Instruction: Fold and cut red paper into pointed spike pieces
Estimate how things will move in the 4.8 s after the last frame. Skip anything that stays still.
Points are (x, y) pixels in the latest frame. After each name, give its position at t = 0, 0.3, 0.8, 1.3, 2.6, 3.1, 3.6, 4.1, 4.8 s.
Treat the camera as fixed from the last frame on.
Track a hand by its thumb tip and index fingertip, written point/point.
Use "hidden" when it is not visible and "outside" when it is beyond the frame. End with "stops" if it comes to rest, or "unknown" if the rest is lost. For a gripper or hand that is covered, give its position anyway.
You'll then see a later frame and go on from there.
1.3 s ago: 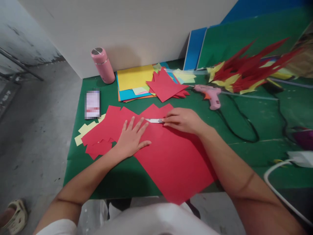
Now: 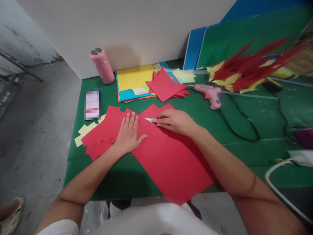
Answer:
yellow utility knife: (166, 123) (162, 120) (154, 115) (152, 109) (168, 105) stops
red paper square: (144, 136) (144, 136) (144, 136) (144, 136) (145, 137) (150, 140) (144, 144) (136, 148) (151, 137)
red paper square: hidden hidden hidden hidden hidden (156, 144) (160, 141) (163, 138) (157, 156)
left hand: (147, 134)/(138, 116) (147, 134)/(137, 116) (147, 134)/(138, 116) (147, 134)/(142, 118) (136, 122)/(138, 113) (157, 121)/(159, 121) unknown
right hand: (157, 123)/(154, 123) (151, 120)/(150, 119) (142, 115)/(142, 114) (144, 110)/(144, 110) unknown

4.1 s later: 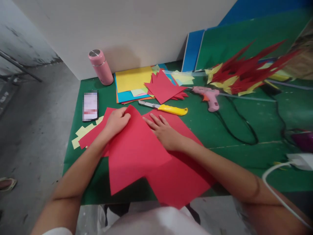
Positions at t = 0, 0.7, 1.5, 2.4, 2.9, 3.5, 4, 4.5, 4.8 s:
red paper square: (134, 150) (149, 140) (153, 126) (152, 131) (153, 131) (154, 132) (154, 132) (157, 141) (157, 143)
red paper square: (161, 140) (155, 159) stops
left hand: (126, 114)/(129, 117) (140, 117)/(146, 115) (137, 118)/(137, 116) (143, 121)/(134, 114) (144, 123)/(135, 116) (143, 123)/(139, 119) (143, 124)/(142, 116) (149, 133)/(150, 118) (150, 135)/(153, 121)
right hand: (149, 142)/(141, 130) (158, 117)/(151, 113) (166, 111)/(168, 112) (154, 114)/(148, 111) (148, 125)/(154, 125) (149, 125)/(152, 124) (148, 126)/(150, 123) (150, 115)/(153, 120) (151, 115)/(154, 120)

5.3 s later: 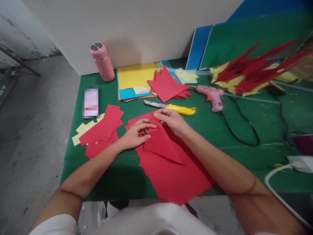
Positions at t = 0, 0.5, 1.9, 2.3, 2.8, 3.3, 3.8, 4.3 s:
red paper square: (158, 144) (159, 147) (149, 130) stops
left hand: (151, 136)/(157, 129) (151, 138)/(160, 127) (136, 120)/(137, 111) (135, 119)/(138, 114) (135, 120)/(139, 116) (136, 120)/(138, 116) (137, 122)/(136, 113) (136, 122)/(136, 111)
right hand: (152, 114)/(155, 117) (153, 115)/(154, 117) (149, 126)/(139, 125) stops

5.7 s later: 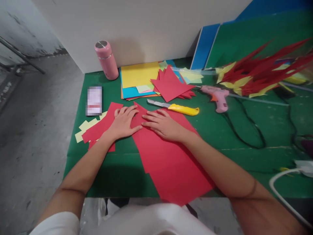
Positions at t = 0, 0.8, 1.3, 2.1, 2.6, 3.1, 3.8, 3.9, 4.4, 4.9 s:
red paper square: (152, 129) (152, 129) (152, 129) (152, 129) (152, 129) (152, 129) (152, 129) (152, 130) (151, 131) (151, 138)
left hand: (142, 127)/(140, 113) (143, 127)/(140, 111) (139, 118)/(141, 111) (140, 118)/(142, 111) (139, 119)/(141, 112) (139, 119)/(141, 112) (139, 120)/(151, 112) (139, 120)/(151, 113) (141, 116)/(142, 101) (148, 118)/(142, 121)
right hand: (151, 127)/(142, 125) (151, 127)/(142, 125) (151, 127)/(141, 124) (148, 125)/(144, 121) (154, 131)/(154, 122) (169, 125)/(174, 131) (154, 120)/(150, 112) (153, 120)/(150, 113) (152, 116)/(152, 113) (150, 113)/(150, 115)

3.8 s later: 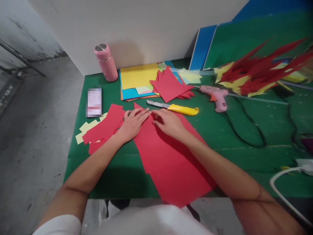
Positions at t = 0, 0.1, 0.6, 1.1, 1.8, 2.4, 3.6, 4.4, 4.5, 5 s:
red paper square: (152, 130) (152, 130) (151, 132) (151, 139) (155, 146) (154, 146) (150, 123) (151, 123) (150, 115) (149, 93)
left hand: (139, 121)/(150, 113) (139, 121)/(151, 113) (140, 117)/(141, 102) (148, 118)/(142, 122) (151, 124)/(147, 128) (148, 120)/(143, 124) (117, 101)/(118, 109) (116, 100)/(119, 107) (115, 99)/(117, 107) (139, 114)/(132, 112)
right hand: (154, 121)/(150, 113) (153, 121)/(150, 114) (152, 116)/(152, 114) (149, 113)/(150, 116) (151, 112)/(153, 116) (147, 117)/(150, 121) (167, 109)/(170, 113) (174, 107)/(171, 111) (186, 104)/(167, 107) (162, 114)/(167, 101)

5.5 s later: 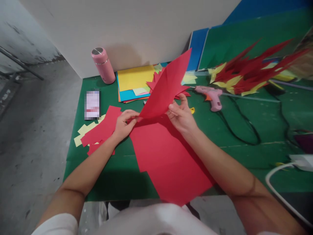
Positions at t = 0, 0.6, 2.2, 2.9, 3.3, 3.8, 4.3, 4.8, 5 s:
red paper square: (164, 91) (158, 93) (146, 125) (145, 124) (147, 122) stops
left hand: (140, 118)/(140, 115) (142, 126)/(140, 112) (141, 122)/(146, 123) (133, 112)/(138, 108) (143, 130)/(147, 116) (142, 129)/(148, 127) stops
right hand: (168, 106)/(176, 93) (167, 107)/(187, 80) unknown

